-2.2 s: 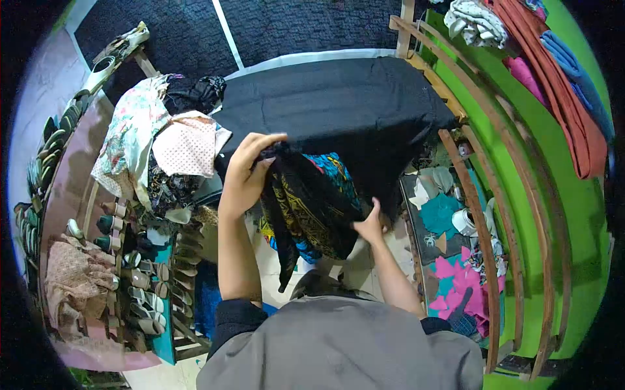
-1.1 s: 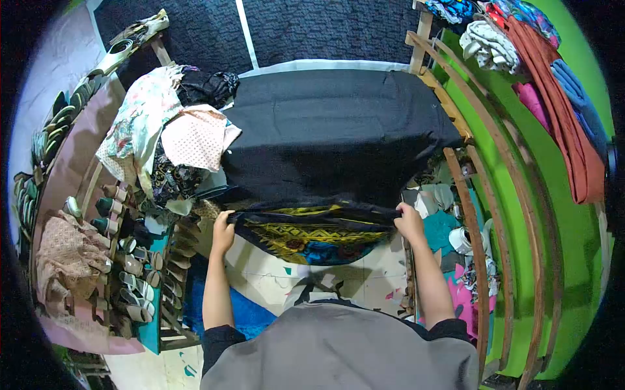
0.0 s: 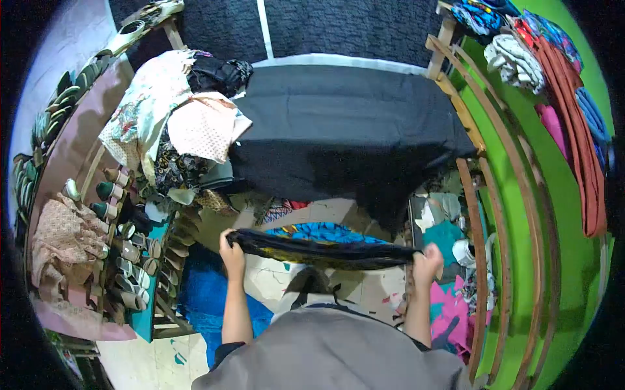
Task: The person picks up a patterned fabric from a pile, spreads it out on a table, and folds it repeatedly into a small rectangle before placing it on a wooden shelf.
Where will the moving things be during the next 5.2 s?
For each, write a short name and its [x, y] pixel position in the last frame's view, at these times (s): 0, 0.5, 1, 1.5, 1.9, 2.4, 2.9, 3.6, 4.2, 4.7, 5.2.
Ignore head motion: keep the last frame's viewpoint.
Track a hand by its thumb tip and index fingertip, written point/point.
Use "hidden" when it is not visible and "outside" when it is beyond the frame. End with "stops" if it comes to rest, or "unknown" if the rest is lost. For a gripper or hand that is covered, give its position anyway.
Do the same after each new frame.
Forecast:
blue floral fabric with black and gold border: [322, 248] [322, 261] [300, 270] [291, 273] [292, 237] [332, 191] [341, 86] [332, 99] [340, 101] stops
left hand: [234, 240]/[232, 231] [250, 244]/[250, 237] [226, 268]/[227, 263] [219, 277]/[219, 271] [214, 214]/[214, 209] [211, 153]/[205, 139] [226, 17]/[216, 10] [263, 136]/[262, 138] [284, 126]/[288, 131] [279, 64]/[293, 68] [260, 89]/[271, 91]
right hand: [418, 259]/[424, 253] [399, 263]/[399, 264] [369, 287]/[379, 273] [354, 286]/[352, 272] [380, 213]/[377, 204] [447, 178]/[441, 162] [442, 61]/[460, 56] [431, 132]/[435, 127] [383, 147]/[414, 132] [387, 141]/[415, 125] [413, 143]/[415, 138]

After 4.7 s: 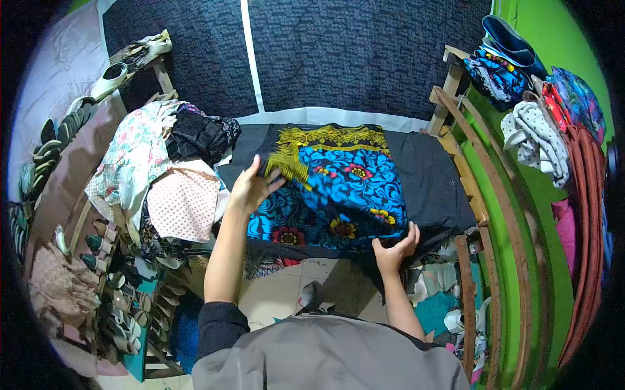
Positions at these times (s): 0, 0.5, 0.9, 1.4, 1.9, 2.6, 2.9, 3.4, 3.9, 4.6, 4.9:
blue floral fabric with black and gold border: [334, 189] [332, 185] [328, 187] [334, 188] [333, 192] [330, 197] [328, 194] [329, 192] [327, 196] [323, 197] [327, 194]
left hand: [256, 156]/[273, 158] [239, 175]/[253, 175] [243, 226]/[247, 227] [288, 248]/[291, 232] [289, 248]/[290, 241] [254, 246]/[254, 243] [253, 251]/[252, 245] [260, 187]/[258, 191] [257, 224]/[248, 234] [233, 225]/[228, 228] [262, 175]/[256, 183]
right hand: [379, 239]/[413, 223] [409, 232]/[412, 227] [409, 250]/[409, 244] [400, 242]/[403, 229] [407, 243]/[405, 240] [409, 258]/[408, 254] [401, 263]/[403, 260] [396, 265]/[399, 259] [396, 265]/[398, 260] [408, 255]/[409, 247] [399, 195]/[409, 188]

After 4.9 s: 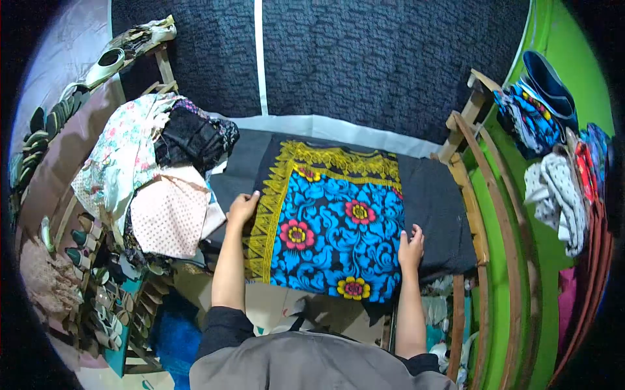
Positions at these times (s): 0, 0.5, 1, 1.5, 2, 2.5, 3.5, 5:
blue floral fabric with black and gold border: [326, 221] [325, 205] [325, 209] [324, 212] [326, 212] [348, 106] [332, 213] [346, 214]
left hand: [257, 193]/[250, 199] [273, 159]/[268, 152] [255, 167]/[243, 160] [264, 191]/[247, 195] [266, 187]/[269, 191] [256, 52]/[266, 61] [260, 198]/[260, 194] [320, 195]/[336, 184]
right hand: [404, 234]/[415, 226] [388, 196]/[401, 183] [411, 203]/[423, 202] [397, 216]/[403, 217] [402, 215]/[398, 213] [458, 107]/[453, 102] [407, 240]/[405, 240] [400, 185]/[398, 178]

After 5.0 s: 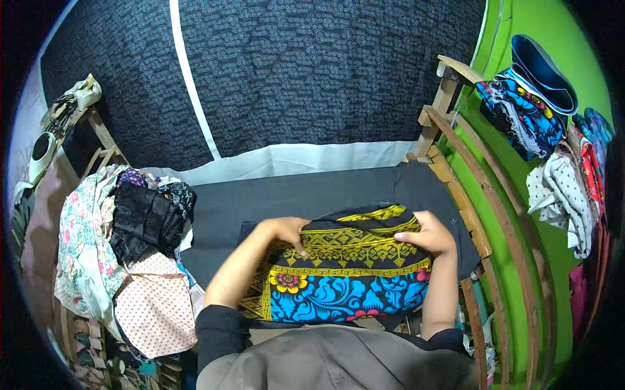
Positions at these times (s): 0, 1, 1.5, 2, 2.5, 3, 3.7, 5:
blue floral fabric with black and gold border: [338, 267] [317, 248] [318, 246] [319, 256] [317, 258] [320, 258] [320, 249] [331, 270]
left hand: [305, 255]/[318, 233] [269, 296]/[271, 271] [238, 287]/[248, 271] [253, 310]/[264, 298] [242, 315]/[256, 300] [260, 293]/[258, 274] [265, 234]/[258, 225] [353, 289]/[347, 264]
right hand: [397, 238]/[392, 225] [405, 246]/[409, 243] [402, 234]/[406, 238] [411, 249]/[414, 254] [410, 264]/[412, 262] [400, 255]/[411, 246] [386, 223]/[386, 214] [419, 294]/[423, 294]

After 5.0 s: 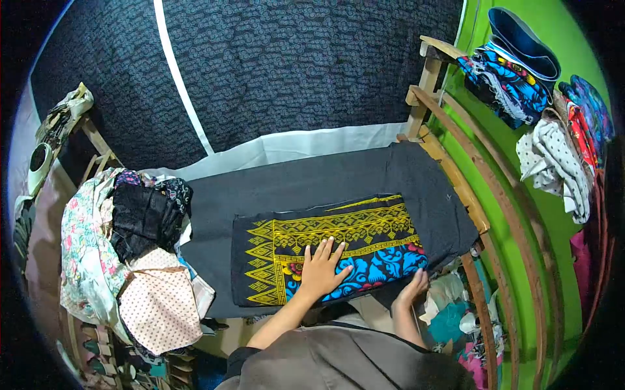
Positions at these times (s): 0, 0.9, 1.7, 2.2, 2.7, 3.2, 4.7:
blue floral fabric with black and gold border: [329, 252] [294, 254] [253, 262] [247, 277] [274, 259] [287, 259] hidden
left hand: [351, 267]/[343, 243] [303, 288]/[287, 267] [227, 310]/[202, 303] [256, 278]/[243, 255] [259, 258]/[221, 251] [260, 258]/[260, 256] unknown
right hand: [419, 270]/[423, 271] [343, 242]/[358, 219] [279, 304]/[249, 291] [255, 232]/[245, 209] [293, 252]/[301, 223] [312, 275]/[322, 250] unknown

